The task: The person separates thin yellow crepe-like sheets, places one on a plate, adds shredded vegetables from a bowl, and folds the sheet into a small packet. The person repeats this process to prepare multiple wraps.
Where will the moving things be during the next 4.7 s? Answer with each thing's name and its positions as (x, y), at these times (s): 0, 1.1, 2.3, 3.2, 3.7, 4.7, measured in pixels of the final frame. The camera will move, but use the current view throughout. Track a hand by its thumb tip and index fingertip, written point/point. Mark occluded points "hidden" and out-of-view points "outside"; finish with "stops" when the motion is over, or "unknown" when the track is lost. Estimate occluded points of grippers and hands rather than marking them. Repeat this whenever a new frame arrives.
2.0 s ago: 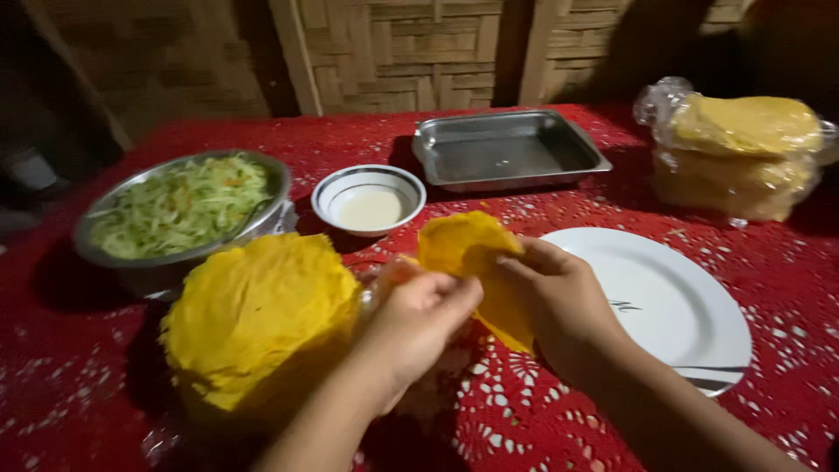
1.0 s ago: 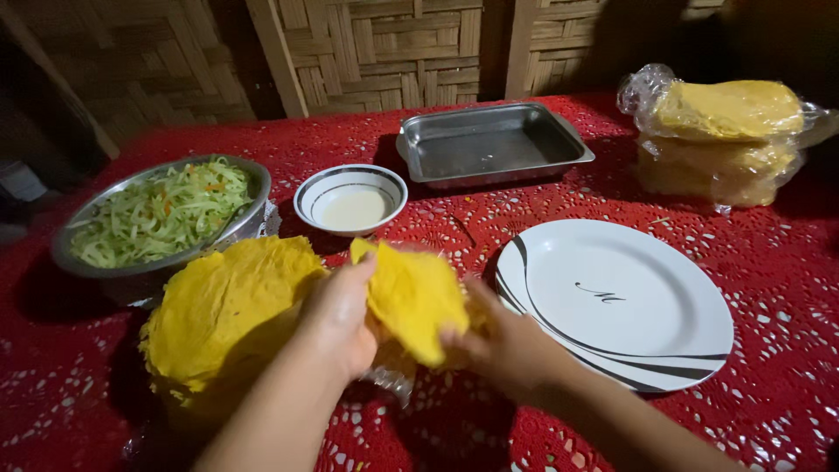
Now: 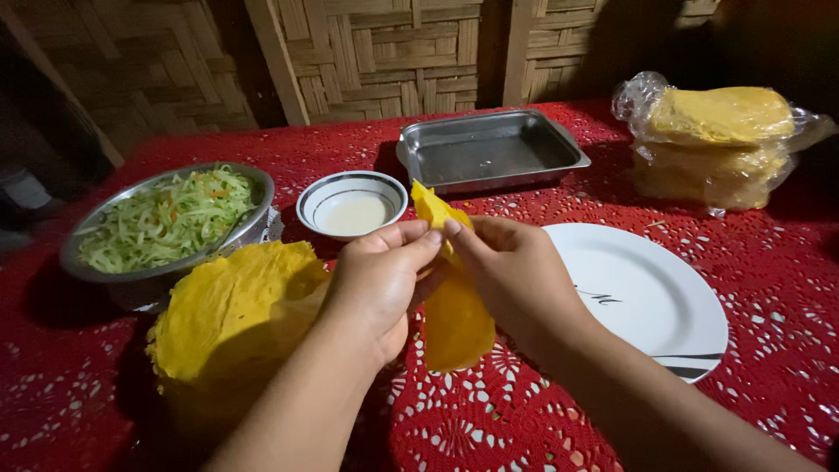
thin yellow wrapper sheet: (455, 291) (480, 248) (502, 243) (524, 264) (504, 266) (511, 217)
thin yellow wrapper sheet: hidden (398, 258) (374, 243) (252, 251) (235, 270) (232, 304)
clear plastic sheet: (393, 361) (393, 361) (393, 361) (343, 294) (329, 285) (410, 313)
left hand: (435, 236)/(447, 230) (383, 259)/(402, 251) (304, 236)/(333, 221) (194, 233)/(214, 216) (181, 266)/(179, 247) (492, 375)/(489, 348)
right hand: (450, 226)/(447, 234) (532, 239)/(497, 234) (579, 253)/(556, 250) (570, 247)/(543, 242) (555, 241)/(521, 235) (540, 201)/(529, 180)

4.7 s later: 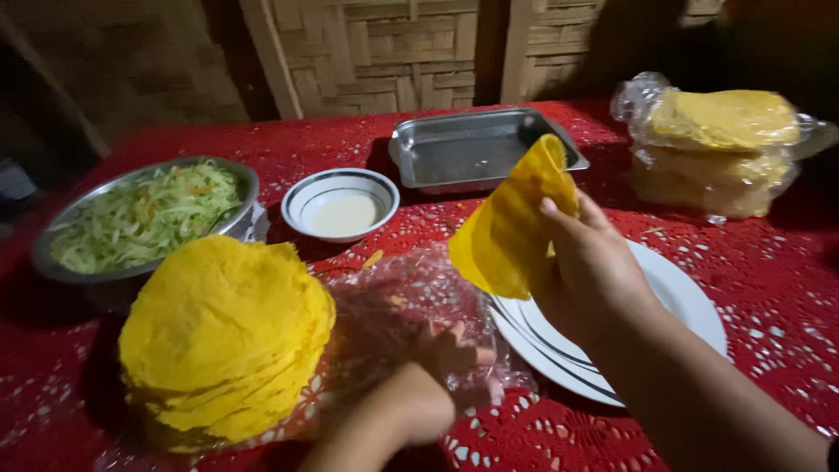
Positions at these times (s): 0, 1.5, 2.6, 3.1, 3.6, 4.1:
thin yellow wrapper sheet: (514, 226) (410, 331) (602, 204) (584, 302) (597, 306) (590, 304)
clear plastic sheet: (406, 321) (423, 307) stops
left hand: (491, 386)/(489, 358) (369, 359)/(367, 313) (572, 231)/(574, 196) (570, 348)/(570, 319) (584, 353)/(587, 323) (596, 356)/(593, 353)
right hand: (544, 210)/(533, 187) (449, 394)/(434, 339) (704, 237)/(681, 214) (671, 351)/(652, 318) (686, 375)/(658, 314) (660, 354)/(649, 335)

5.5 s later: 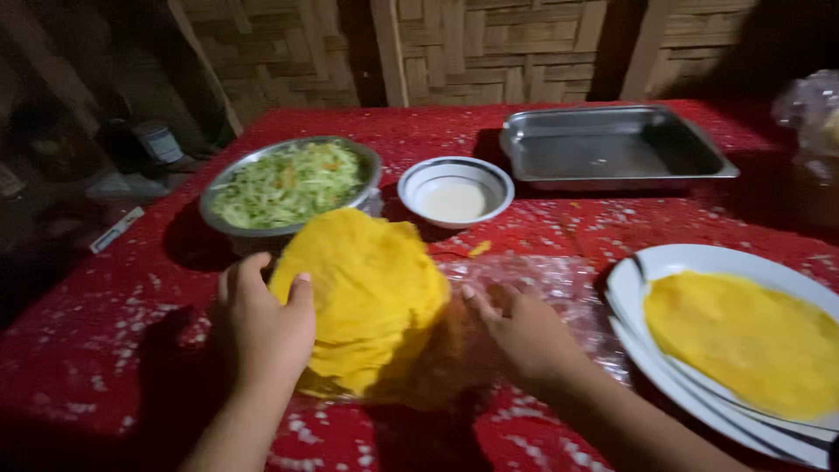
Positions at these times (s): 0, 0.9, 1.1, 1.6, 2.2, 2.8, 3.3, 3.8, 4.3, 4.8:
stack of yellow wrappers: (361, 302) (349, 320) (356, 328) (382, 315) (680, 280) outside outside outside stops
clear plastic sheet: (511, 315) (415, 388) (420, 400) (435, 412) (766, 414) outside (816, 404) outside stops
white plate with black stripes: (734, 351) (734, 351) (734, 351) (734, 351) (734, 351) (734, 351) (734, 351) (713, 336) (588, 329) (541, 325)
left hand: (301, 279)/(263, 260) (284, 304)/(296, 317) (290, 302)/(305, 307) (310, 276)/(342, 285) (628, 226)/(650, 233) outside outside/(828, 292) (582, 316)/(555, 293) (507, 331)/(488, 301) (467, 336)/(441, 303)
right hand: (472, 292)/(490, 299) (419, 269)/(394, 302) (415, 270)/(387, 313) (453, 256)/(400, 279) outside/(773, 244) outside outside (821, 357)/outside (690, 368)/(703, 356) (640, 358)/(654, 343)

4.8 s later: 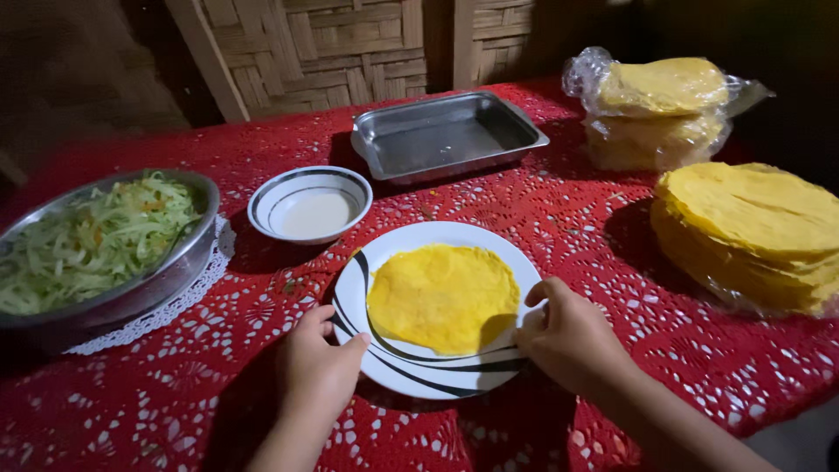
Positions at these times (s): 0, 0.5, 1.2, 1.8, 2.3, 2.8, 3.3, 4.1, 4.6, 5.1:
thin yellow wrapper sheet: (443, 298) (443, 298) (443, 298) (443, 298) (443, 298) (443, 298) (443, 298) (443, 298) (443, 298) (470, 313)
white plate with black stripes: (439, 309) (432, 316) (456, 295) (456, 295) (456, 295) (456, 295) (456, 295) (456, 295) (450, 300) (460, 314)
metal bowl of shredded vegetables: (98, 249) (98, 249) (98, 249) (98, 249) (80, 250) (100, 273) (140, 314) (176, 325) stops
white lace doily: (164, 304) (164, 304) (164, 304) (164, 318) (163, 328) (175, 358) (212, 400) (262, 395) stops
left hand: (365, 337)/(335, 309) (335, 331)/(318, 326) (134, 345)/(126, 341) (72, 352)/(70, 350) (97, 356)/(80, 356) (123, 386)/(102, 391) (174, 424)/(167, 431) (333, 389)/(336, 389) (400, 357)/(383, 334) (431, 360)/(420, 319)
right hand: (523, 321)/(535, 304) (471, 282)/(476, 270) (302, 272)/(295, 281) (201, 343)/(191, 327) (195, 309)/(202, 316) (237, 330)/(243, 339) (278, 358)/(284, 369) (483, 304)/(484, 305) (565, 358)/(553, 332) (537, 373)/(519, 316)

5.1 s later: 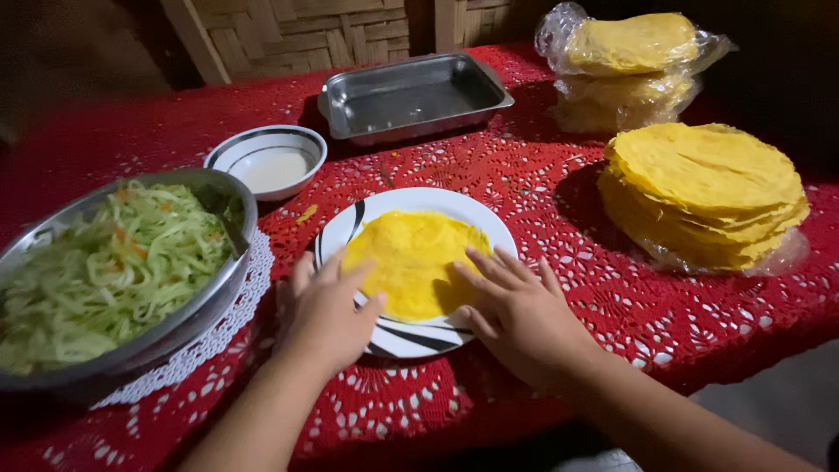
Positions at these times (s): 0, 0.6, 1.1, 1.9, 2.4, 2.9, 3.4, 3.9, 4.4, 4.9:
thin yellow wrapper sheet: (416, 262) (415, 254) (409, 255) (401, 255) (403, 262) (400, 264) (388, 249) (391, 257) stops
metal fork: (231, 229) (231, 229) (231, 229) (231, 229) (236, 228) (241, 226) (99, 198) outside (58, 255) (21, 190)
portion of shredded vegetables: hidden hidden hidden hidden hidden hidden hidden hidden (134, 207) (102, 132)
left hand: (375, 306)/(368, 269) (380, 277)/(364, 230) (366, 259)/(336, 238) (361, 264)/(354, 235) (308, 216)/(311, 198) (255, 240)/(245, 221) outside outside outside outside
right hand: (467, 314)/(455, 262) (458, 284)/(460, 228) (455, 259)/(451, 213) (455, 262)/(459, 255) (439, 270)/(431, 229) (426, 264)/(429, 235) (329, 276)/(323, 223) (220, 299)/(216, 225) (226, 297)/(227, 224) (239, 269)/(247, 213)

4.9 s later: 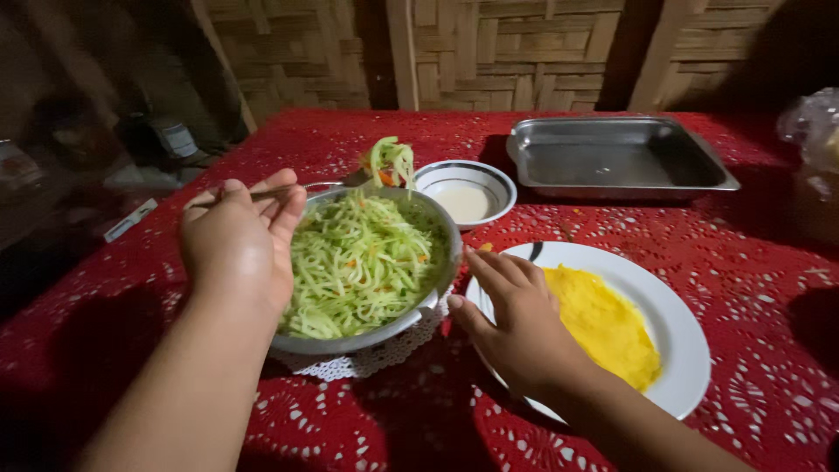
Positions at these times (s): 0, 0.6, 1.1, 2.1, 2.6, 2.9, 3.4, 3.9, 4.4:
metal fork: (304, 187) (494, 260) (500, 317) (488, 343) (514, 312) (501, 291) (517, 317) (538, 326) (542, 316)
portion of shredded vegetables: (389, 163) (611, 260) (613, 315) (598, 340) (630, 343) (620, 345) (583, 340) (593, 349) (605, 344)
left hand: (229, 179)/(251, 184) (462, 240)/(466, 243) (478, 301)/(478, 303) (472, 323)/(470, 320) (518, 293)/(509, 286) (494, 264)/(497, 272) (516, 288)/(520, 302) (538, 293)/(540, 304) (549, 289)/(546, 304)
right hand: (454, 305)/(468, 253) (671, 340)/(689, 281) (622, 337)/(644, 302) (614, 363)/(603, 308) (646, 386)/(659, 330) (634, 399)/(651, 334) (607, 365)/(597, 341) (614, 378)/(601, 330) (600, 362)/(593, 324)

